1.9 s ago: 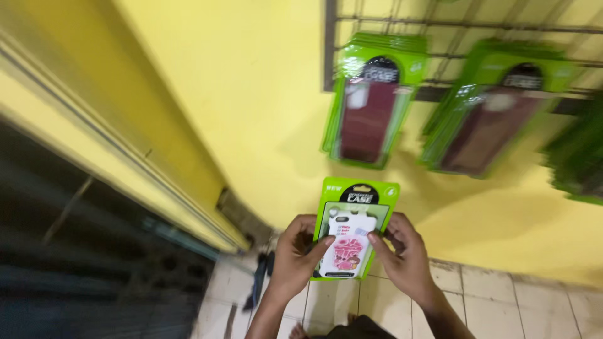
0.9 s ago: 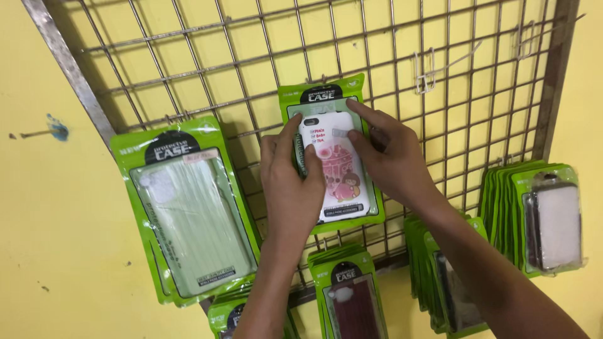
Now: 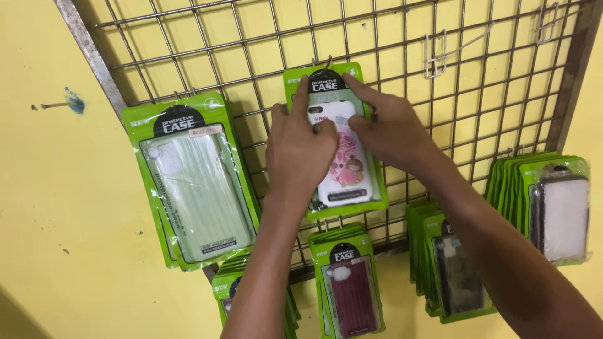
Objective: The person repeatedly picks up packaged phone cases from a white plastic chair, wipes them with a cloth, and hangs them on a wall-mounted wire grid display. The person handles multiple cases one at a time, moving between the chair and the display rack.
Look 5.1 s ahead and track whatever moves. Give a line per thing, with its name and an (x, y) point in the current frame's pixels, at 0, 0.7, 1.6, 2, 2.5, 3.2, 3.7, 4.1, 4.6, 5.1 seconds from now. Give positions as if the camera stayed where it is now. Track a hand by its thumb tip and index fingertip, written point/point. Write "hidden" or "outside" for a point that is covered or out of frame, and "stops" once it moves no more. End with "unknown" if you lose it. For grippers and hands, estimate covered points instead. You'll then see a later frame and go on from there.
packaged white phone case with pink cartoon print: (337, 146) (335, 132) hidden hidden hidden hidden hidden hidden hidden hidden
left hand: (323, 125)/(300, 77) outside outside outside outside outside outside outside outside outside
right hand: (354, 122)/(348, 74) outside outside outside outside outside outside outside outside outside

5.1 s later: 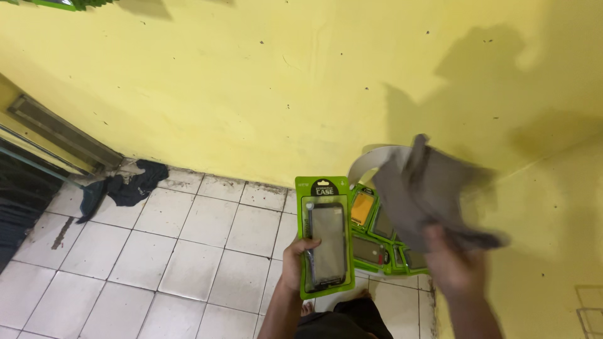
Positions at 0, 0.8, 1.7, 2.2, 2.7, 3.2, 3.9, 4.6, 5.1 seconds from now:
packaged clear phone case with black rim: (325, 239) (306, 216) (329, 211) (367, 207) (365, 276) (361, 275) (326, 271) (152, 281) (39, 255)
brown-grey wiping cloth: (431, 198) (370, 238) (341, 255) (383, 236) (409, 298) (377, 228) (387, 248) stops
left hand: (313, 242)/(327, 224) (278, 202)/(311, 191) (340, 213)/(338, 196) (360, 238)/(384, 227) (378, 264)/(354, 244) (367, 258)/(352, 258) (326, 263)/(311, 257) (115, 294)/(120, 297) outside/(1, 281)
right hand: (432, 224)/(436, 186) (380, 227)/(368, 225) (343, 302)/(332, 263) (373, 275)/(367, 236) (416, 275)/(398, 276) (387, 230)/(381, 234) (351, 243)/(344, 254) (153, 267)/(151, 271) (34, 239)/(40, 245)

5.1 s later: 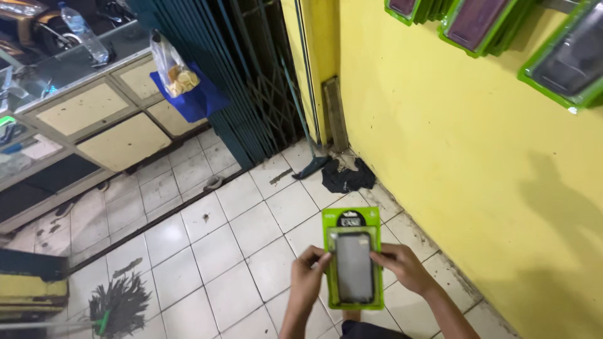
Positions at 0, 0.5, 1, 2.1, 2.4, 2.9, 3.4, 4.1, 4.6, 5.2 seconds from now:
packaged clear phone case with black rim: (353, 262) (369, 154) outside outside outside hidden hidden hidden hidden hidden
left hand: (330, 260)/(329, 266) (354, 155)/(352, 135) outside outside (491, 95)/(513, 77) (477, 318)/(484, 322) outside outside outside outside
right hand: (372, 258)/(364, 259) (387, 160)/(381, 162) outside outside (520, 192)/(527, 184) outside outside outside outside outside

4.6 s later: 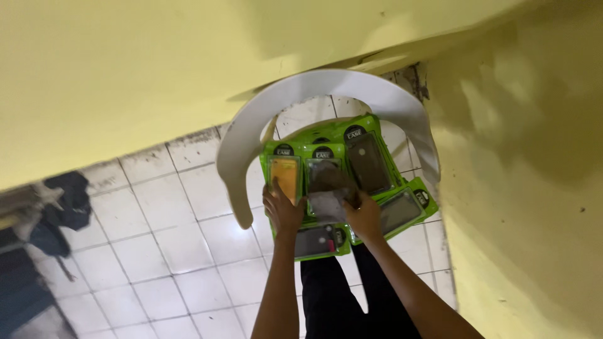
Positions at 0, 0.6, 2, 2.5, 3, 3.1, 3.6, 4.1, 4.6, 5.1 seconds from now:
packaged orange ribbed phone case: (285, 179) (281, 180) outside outside outside outside outside outside outside (314, 316)
brown-grey wiping cloth: (332, 196) (385, 235) outside outside outside outside outside outside outside outside
left hand: (303, 200)/(272, 178) (279, 210)/(270, 186) outside outside outside outside outside outside outside outside/(305, 278)
right hand: (341, 202)/(351, 193) (397, 243)/(394, 227) outside outside outside outside outside (569, 330)/(513, 281) outside outside

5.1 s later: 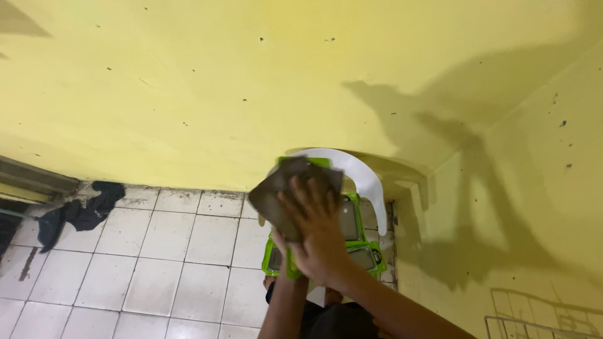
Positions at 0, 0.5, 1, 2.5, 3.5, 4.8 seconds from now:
packaged orange ribbed phone case: (297, 217) (273, 230) (310, 265) (242, 277) outside outside
brown-grey wiping cloth: (296, 196) (316, 263) (323, 286) (330, 244) stops
left hand: (282, 211)/(301, 190) (238, 223)/(251, 197) (291, 244)/(306, 239) (223, 267)/(234, 267) outside unknown
right hand: (285, 235)/(284, 196) (324, 263)/(316, 264) (322, 272)/(315, 283) (243, 238)/(255, 252) outside unknown

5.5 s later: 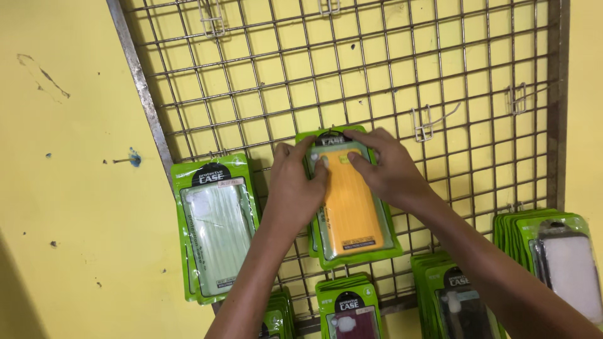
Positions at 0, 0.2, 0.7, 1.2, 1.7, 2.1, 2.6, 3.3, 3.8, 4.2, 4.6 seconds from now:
packaged orange ribbed phone case: (349, 198) (344, 195) (343, 210) hidden hidden hidden hidden hidden hidden hidden hidden
left hand: (321, 166)/(311, 136) (321, 173)/(311, 140) outside/(410, 328) outside outside outside outside outside outside outside outside
right hand: (349, 158)/(344, 131) (346, 164)/(342, 133) outside/(538, 297) unknown

